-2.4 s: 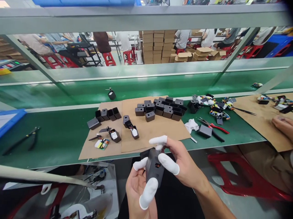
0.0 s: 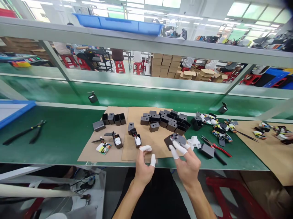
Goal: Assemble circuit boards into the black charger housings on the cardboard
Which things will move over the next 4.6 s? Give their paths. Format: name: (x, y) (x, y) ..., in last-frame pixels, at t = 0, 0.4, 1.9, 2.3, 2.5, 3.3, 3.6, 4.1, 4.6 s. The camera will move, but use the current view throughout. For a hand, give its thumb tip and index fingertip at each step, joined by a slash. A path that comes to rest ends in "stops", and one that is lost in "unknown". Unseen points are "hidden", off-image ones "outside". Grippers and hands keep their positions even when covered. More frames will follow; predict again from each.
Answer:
black charger housing with board and loose lid: (172, 142) (164, 147) (174, 144) (168, 147) (171, 144) (170, 154) (169, 143) (165, 147) (158, 150)
right hand: (171, 151)/(170, 144) (167, 153)/(164, 148) (174, 152)/(173, 146) (172, 152)/(169, 147) (172, 152)/(170, 145) (177, 158)/(168, 152) (169, 145)/(171, 140) (165, 152)/(163, 144) (169, 158)/(167, 151)

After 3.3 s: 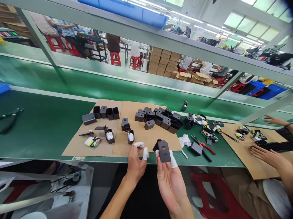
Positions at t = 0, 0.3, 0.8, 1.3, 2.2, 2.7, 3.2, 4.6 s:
black charger housing with board and loose lid: (163, 151) (162, 140) (157, 145) (150, 148) (144, 142) (152, 143) (147, 143) (121, 136)
left hand: (145, 148)/(144, 146) (149, 150)/(145, 142) (150, 151)/(148, 141) (149, 151)/(146, 142) (144, 147)/(144, 142) (152, 145)/(155, 140) (148, 146)/(148, 140) (121, 147)/(113, 141)
right hand: (170, 155)/(162, 149) (162, 143)/(164, 138) (158, 149)/(156, 142) (161, 155)/(160, 148) (200, 149)/(200, 147) (201, 149)/(200, 147) (201, 149)/(201, 146) (147, 155)/(153, 139)

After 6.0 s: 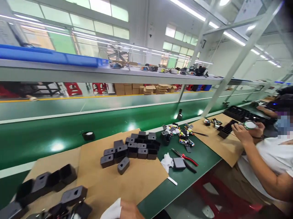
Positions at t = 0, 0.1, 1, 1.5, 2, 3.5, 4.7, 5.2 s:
green circuit board with wired lid: outside outside (153, 177) (153, 198) outside outside outside outside
black charger housing shell: (123, 165) (123, 165) (128, 180) outside outside outside outside outside

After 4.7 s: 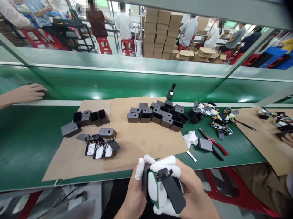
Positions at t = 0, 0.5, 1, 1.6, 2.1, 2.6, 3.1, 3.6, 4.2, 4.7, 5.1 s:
green circuit board with wired lid: (154, 187) (154, 187) (155, 187) (160, 189) (164, 200) (159, 197) (157, 193) (156, 190) (153, 169) (144, 162) hidden
black charger housing shell: (147, 182) (146, 179) (147, 182) (150, 181) (152, 190) (150, 187) (150, 186) (150, 187) (152, 175) (147, 175) (143, 166)
left hand: (143, 160)/(153, 167) (145, 155)/(150, 158) (146, 157)/(151, 156) (147, 160)/(155, 166) (146, 160)/(159, 173) (147, 161)/(158, 170) (145, 161)/(156, 170) (148, 161)/(157, 172) (153, 195)/(146, 167) (141, 194)/(135, 156) (147, 180)/(134, 161)

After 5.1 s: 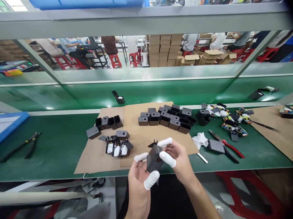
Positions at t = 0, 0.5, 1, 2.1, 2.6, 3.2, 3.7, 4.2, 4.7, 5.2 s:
green circuit board with wired lid: hidden hidden hidden (156, 146) (169, 151) (172, 148) (172, 150) (175, 149) (175, 149) (164, 167)
black charger housing shell: (155, 159) (157, 162) (158, 159) (159, 148) (170, 154) (172, 149) (172, 151) (174, 149) (174, 149) (163, 168)
left hand: (159, 170)/(146, 156) (158, 168)/(146, 162) (160, 166)/(151, 159) (161, 157)/(149, 145) (153, 149)/(152, 145) (152, 149)/(152, 146) (152, 149)/(152, 146) (154, 150)/(152, 146) (155, 150)/(154, 147) (166, 178)/(159, 161)
right hand: (156, 154)/(159, 147) (156, 153)/(159, 148) (158, 152)/(159, 147) (162, 147)/(161, 141) (169, 156)/(170, 149) (174, 155)/(172, 149) (172, 156)/(170, 151) (174, 155)/(177, 150) (175, 154)/(176, 151) (169, 175)/(177, 168)

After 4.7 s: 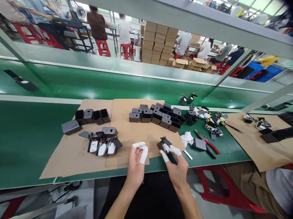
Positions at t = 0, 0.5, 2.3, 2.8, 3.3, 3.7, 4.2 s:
green circuit board with wired lid: (165, 147) (156, 166) hidden hidden hidden hidden hidden
black charger housing shell: (164, 147) (155, 167) (155, 164) (170, 142) (172, 143) (170, 142) (163, 141)
left hand: (146, 149)/(144, 145) (157, 177)/(150, 160) unknown
right hand: (165, 153)/(167, 150) (162, 175)/(170, 167) (162, 172)/(160, 156) (178, 141)/(172, 138) (178, 146)/(176, 138) (169, 148)/(167, 142) (161, 145)/(161, 142)

